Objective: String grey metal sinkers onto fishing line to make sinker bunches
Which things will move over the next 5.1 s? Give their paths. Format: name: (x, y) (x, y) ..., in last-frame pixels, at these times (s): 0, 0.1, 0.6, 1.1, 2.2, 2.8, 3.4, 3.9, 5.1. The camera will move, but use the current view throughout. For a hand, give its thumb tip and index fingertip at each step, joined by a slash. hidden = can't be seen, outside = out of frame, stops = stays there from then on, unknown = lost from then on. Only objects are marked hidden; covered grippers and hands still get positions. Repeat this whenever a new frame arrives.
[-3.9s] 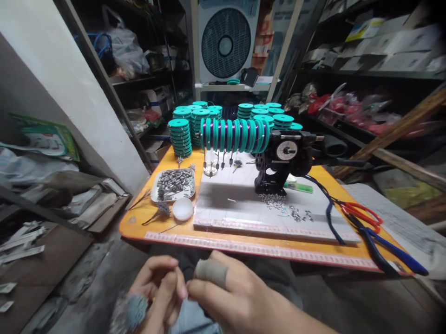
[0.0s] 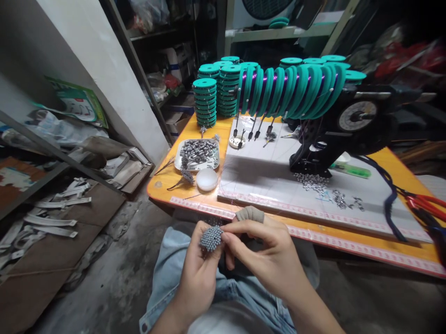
bunch of grey beads on wire loops: (211, 238) (210, 236) (197, 238) (199, 239) (207, 238) (194, 239) (198, 245) (188, 240) (197, 235)
left hand: (223, 236)/(221, 248) (219, 235)/(218, 246) (208, 232)/(208, 250) (211, 235)/(211, 251) (221, 236)/(220, 248) (207, 235)/(208, 252) (207, 239)/(207, 252) (195, 231)/(197, 249) (211, 232)/(210, 246)
right hand: (225, 233)/(218, 236) (225, 234)/(218, 238) (231, 239)/(225, 239) (231, 237)/(225, 238) (225, 236)/(221, 239) (230, 238)/(224, 238) (230, 240)/(224, 240) (238, 243)/(239, 252) (228, 237)/(222, 237)

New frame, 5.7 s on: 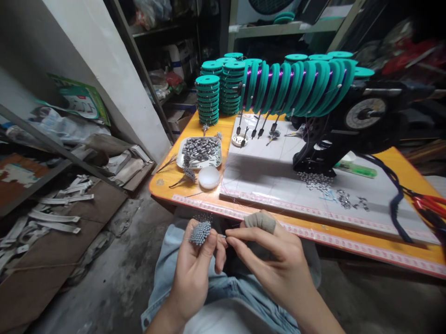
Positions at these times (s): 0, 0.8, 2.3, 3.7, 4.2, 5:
bunch of grey beads on wire loops: (200, 233) (183, 235) hidden (150, 156) (189, 247) (194, 262)
thin fishing line: hidden (233, 234) hidden (206, 233) hidden hidden
left hand: (213, 230)/(212, 246) (191, 222)/(191, 231) unknown
right hand: (233, 237)/(226, 235) (248, 235)/(242, 236) (215, 257)/(198, 253) (228, 235)/(220, 236) (229, 219)/(223, 217) (231, 228)/(226, 230)

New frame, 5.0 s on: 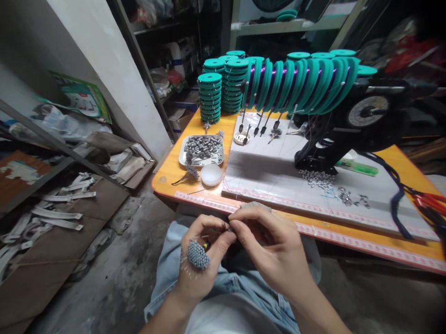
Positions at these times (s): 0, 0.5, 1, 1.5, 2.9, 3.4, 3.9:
bunch of grey beads on wire loops: (198, 256) (186, 253) (188, 260) (186, 256) (176, 283) (187, 297) (144, 306)
left hand: (231, 231)/(226, 232) (220, 228)/(219, 233) (221, 236)/(223, 238) (221, 234)/(220, 238) (207, 254)/(212, 257) (212, 283)/(216, 279) (180, 259)/(178, 264)
right hand: (234, 223)/(229, 225) (232, 234)/(227, 240) (233, 238)/(227, 246) (232, 236)/(226, 240) (223, 257)/(233, 274) unknown

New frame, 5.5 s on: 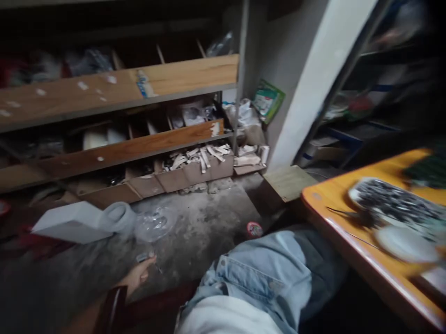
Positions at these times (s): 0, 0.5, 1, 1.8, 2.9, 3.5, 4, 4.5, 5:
bunch of grey beads on wire loops: hidden hidden (219, 160) hidden (384, 264) (385, 263) (375, 266) (373, 272) (381, 275)

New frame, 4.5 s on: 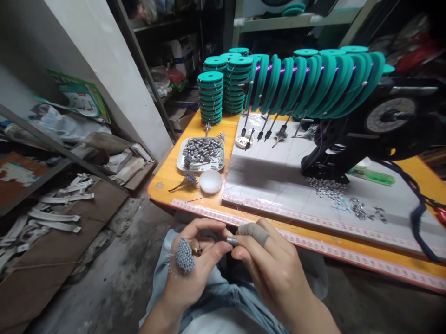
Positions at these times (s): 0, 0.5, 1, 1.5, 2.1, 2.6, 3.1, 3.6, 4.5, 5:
bunch of grey beads on wire loops: (184, 256) (179, 265) (179, 259) (206, 311) (185, 259) (185, 250) (186, 249) (186, 249) (185, 268) (175, 268)
grey metal sinker: (232, 241) (235, 252) (232, 245) (231, 251) (229, 257) (225, 250) (228, 249) (228, 249) (232, 250) (238, 249)
thin fishing line: hidden hidden hidden hidden hidden (236, 248) (242, 237) (241, 238) hidden hidden
left hand: (230, 238)/(224, 231) (232, 254)/(230, 257) (230, 248)/(226, 245) (243, 276)/(250, 272) (227, 242)/(223, 247) (224, 237)/(221, 238) (224, 237)/(223, 243) (225, 237)/(221, 240) (229, 247)/(226, 246) (219, 260)/(218, 274)
right hand: (235, 247)/(233, 251) (241, 259)/(238, 270) (251, 247)/(240, 246) (250, 237)/(240, 202) (244, 255)/(235, 251) (248, 250)/(243, 258) (244, 256)/(242, 264) (245, 258)/(243, 266) (246, 250)/(232, 242) (251, 246)/(237, 243)

